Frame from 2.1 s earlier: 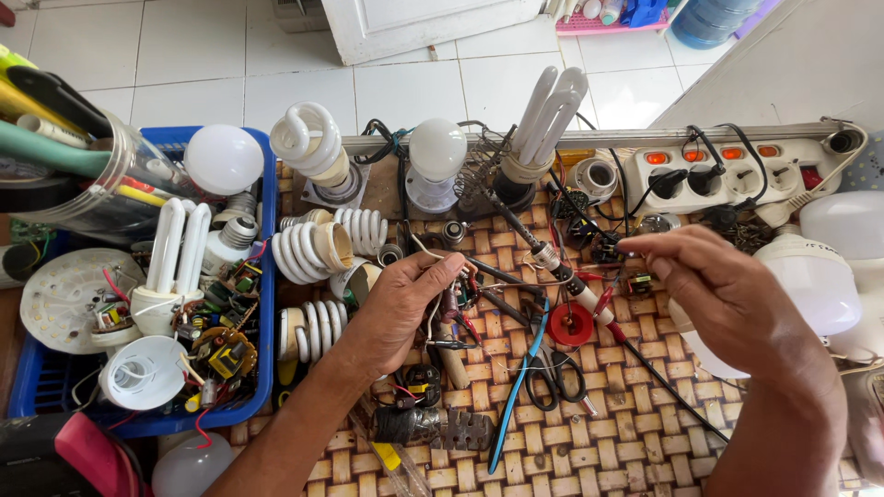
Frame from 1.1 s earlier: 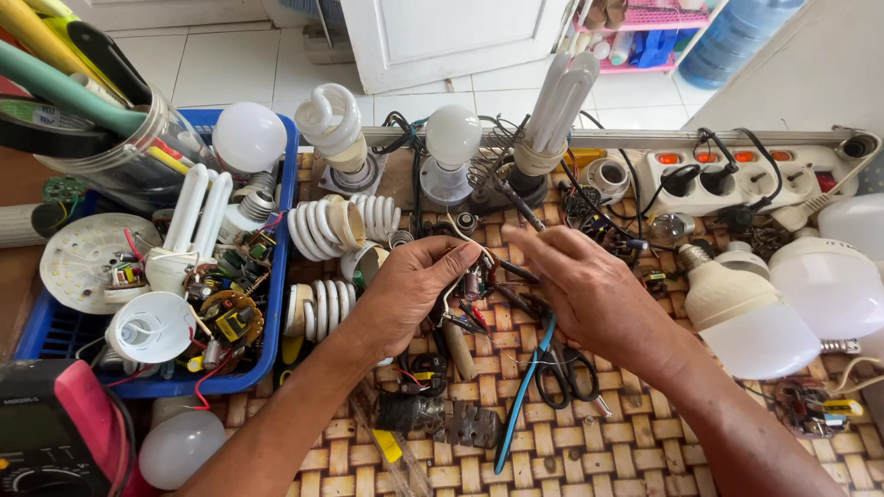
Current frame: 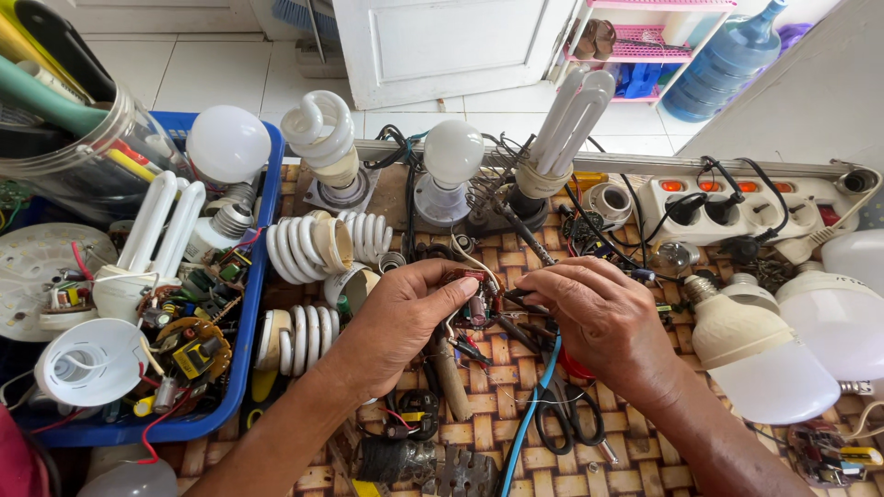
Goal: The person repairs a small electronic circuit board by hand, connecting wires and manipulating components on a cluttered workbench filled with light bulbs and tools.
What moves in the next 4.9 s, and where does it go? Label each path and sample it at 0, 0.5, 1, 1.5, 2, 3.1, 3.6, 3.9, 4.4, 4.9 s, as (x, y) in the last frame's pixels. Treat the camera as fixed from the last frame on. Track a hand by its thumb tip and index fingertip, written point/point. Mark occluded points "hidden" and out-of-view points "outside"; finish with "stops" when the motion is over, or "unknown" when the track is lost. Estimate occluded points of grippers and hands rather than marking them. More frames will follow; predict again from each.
small round circuit board with wires: (472, 293) (476, 295) (497, 300) (512, 350) (527, 364) (540, 362) (539, 359) (537, 350) (541, 342) (555, 343)
black alligator clip lead: (472, 353) (473, 354) (484, 367) (574, 354) (585, 369) (592, 373) (582, 369) (588, 364) (590, 364) (595, 367)
reddish-brown alligator clip lead: (518, 294) (519, 295) hidden hidden hidden hidden hidden hidden (614, 259) (619, 262)
left hand: (480, 280)/(489, 276) (486, 284)/(493, 279) (491, 292)/(506, 294) (522, 359)/(546, 327) (543, 396)/(540, 357) (537, 391)/(541, 360) (512, 374)/(530, 357) (520, 355)/(533, 340) (534, 342)/(528, 331) (542, 344)/(547, 330)
right hand: (535, 288)/(522, 283) (532, 288)/(523, 282) (628, 241)/(625, 233) (619, 304)/(580, 307) (615, 323)/(570, 310) (593, 336)/(570, 335) (589, 330)/(577, 327) (596, 330)/(586, 326) (613, 280)/(587, 293) (592, 291)/(586, 281)

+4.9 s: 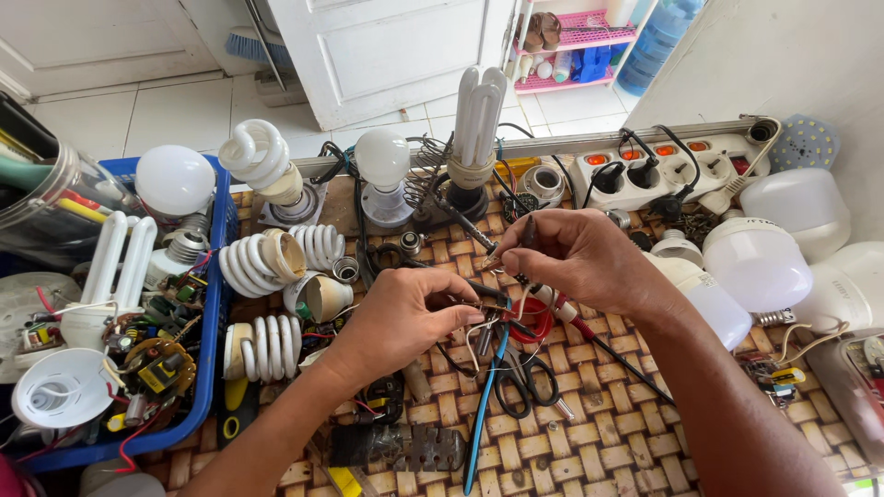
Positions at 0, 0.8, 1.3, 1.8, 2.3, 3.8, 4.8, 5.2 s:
small round circuit board with wires: (485, 313) (469, 298) (465, 288) stops
black alligator clip lead: (522, 329) (466, 359) (476, 347) stops
left hand: (473, 316)/(478, 303) (472, 294)/(467, 290) (452, 284)/(469, 271) stops
right hand: (509, 262)/(505, 254) (475, 292)/(460, 280) (485, 280)/(471, 271) (512, 267)/(486, 255) (537, 268)/(486, 256) (486, 285)/(471, 276) (499, 262)/(485, 259) (533, 262)/(486, 257)

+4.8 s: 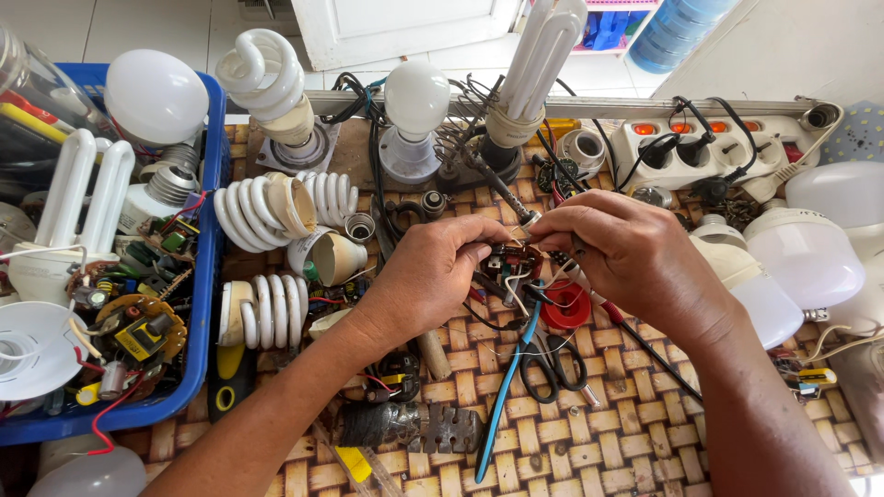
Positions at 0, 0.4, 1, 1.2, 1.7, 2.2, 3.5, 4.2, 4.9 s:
black alligator clip lead: (512, 326) (511, 324) (511, 324) (512, 324) (515, 324) (513, 325) (523, 318) (528, 316) (517, 328)
reddish-brown alligator clip lead: hidden hidden hidden hidden hidden (556, 244) (537, 245) hidden hidden
right hand: (552, 233)/(536, 229) (584, 236)/(534, 226) (591, 251)/(533, 232) (586, 244)/(532, 234) (585, 240)/(533, 236) (562, 225)/(551, 201) (539, 256)/(527, 238) (536, 254)/(533, 237) (532, 263)/(536, 241)

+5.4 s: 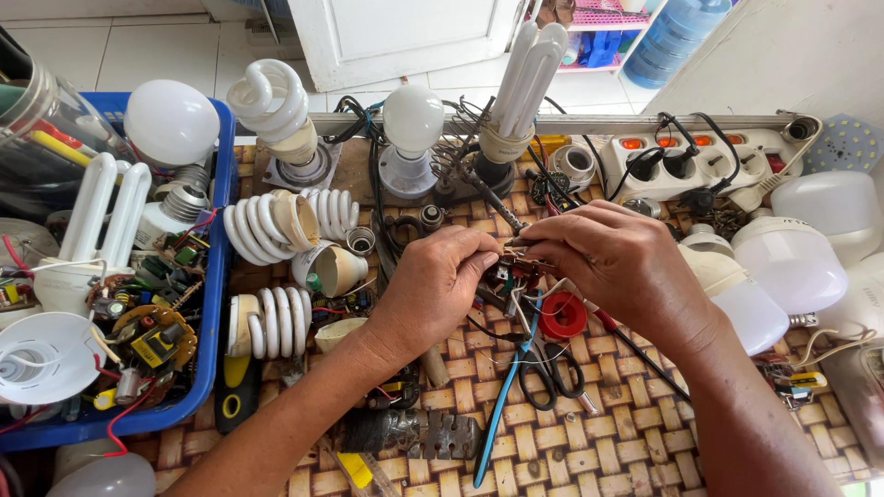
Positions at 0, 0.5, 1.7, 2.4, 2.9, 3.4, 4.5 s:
small round circuit board with wires: (511, 268) (513, 269) (511, 269) (514, 264) (498, 243) (484, 237) (500, 260)
black alligator clip lead: (512, 337) (513, 335) (514, 333) (517, 329) (499, 305) (506, 290) (510, 317)
reddish-brown alligator clip lead: (525, 243) hidden hidden hidden (531, 241) (520, 224) (538, 257)
left hand: (493, 256)/(498, 253) (491, 255)/(497, 251) (490, 253)/(496, 252) (491, 249)/(499, 246) (464, 227)/(471, 232) (454, 215)/(463, 219) (469, 240)/(482, 241)
right hand: (531, 249)/(527, 235) (532, 247)/(525, 222) (548, 248)/(527, 233) (540, 250)/(522, 231) (560, 288)/(558, 280) (546, 331)/(525, 333) (565, 273)/(569, 272)

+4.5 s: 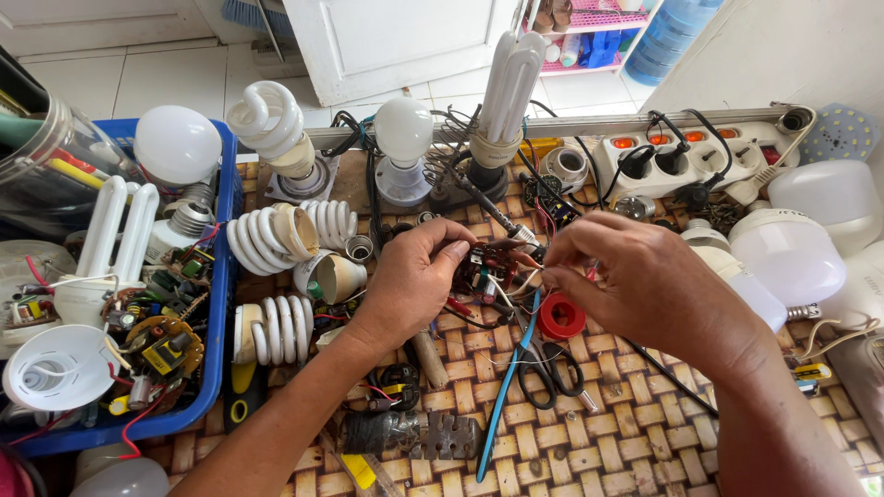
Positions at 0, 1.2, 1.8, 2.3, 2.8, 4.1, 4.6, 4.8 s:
right hand: (552, 274)/(556, 272) (527, 266)/(508, 245) (518, 264)/(503, 249) (541, 269)/(543, 256) (556, 275)/(556, 266) (523, 294)/(527, 285) (532, 324)/(527, 313) (537, 328)/(530, 316)

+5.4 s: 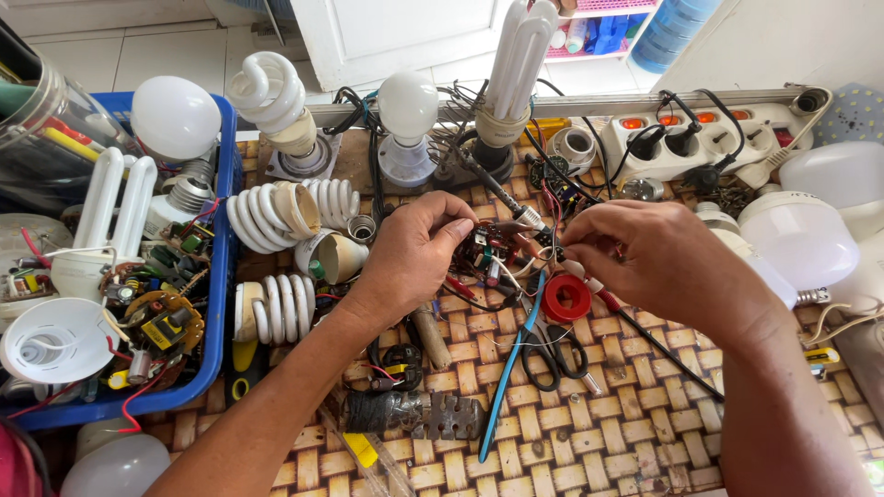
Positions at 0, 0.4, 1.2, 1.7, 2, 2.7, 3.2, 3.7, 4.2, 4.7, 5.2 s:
small round circuit board with wires: (495, 247) (493, 245) (497, 255) (504, 276) (491, 285) stops
black alligator clip lead: (508, 301) (509, 300) (507, 308) (502, 334) (493, 340) (487, 343) (487, 343) (487, 343) (484, 337) (482, 329) (492, 328)
reddish-brown alligator clip lead: (529, 246) (529, 244) (528, 246) (534, 271) (520, 275) stops
left hand: (466, 222)/(475, 228) (466, 223)/(474, 228) (473, 231)/(476, 238) (480, 257)/(484, 260) (463, 266)/(472, 266) (430, 268)/(437, 268) (431, 270)/(441, 266) (435, 271)/(427, 272) (409, 280)/(411, 280) (393, 279)/(397, 275) (387, 284)/(389, 278)
right hand: (571, 257)/(565, 242) (548, 279)/(536, 268) (544, 280)/(555, 276) (544, 299)/(542, 297) (539, 317)/(541, 317) (551, 333)/(543, 337) (542, 326)/(539, 321) (535, 311)/(519, 306) (533, 328)/(510, 320) (535, 311)/(516, 301) (535, 306)/(523, 298)

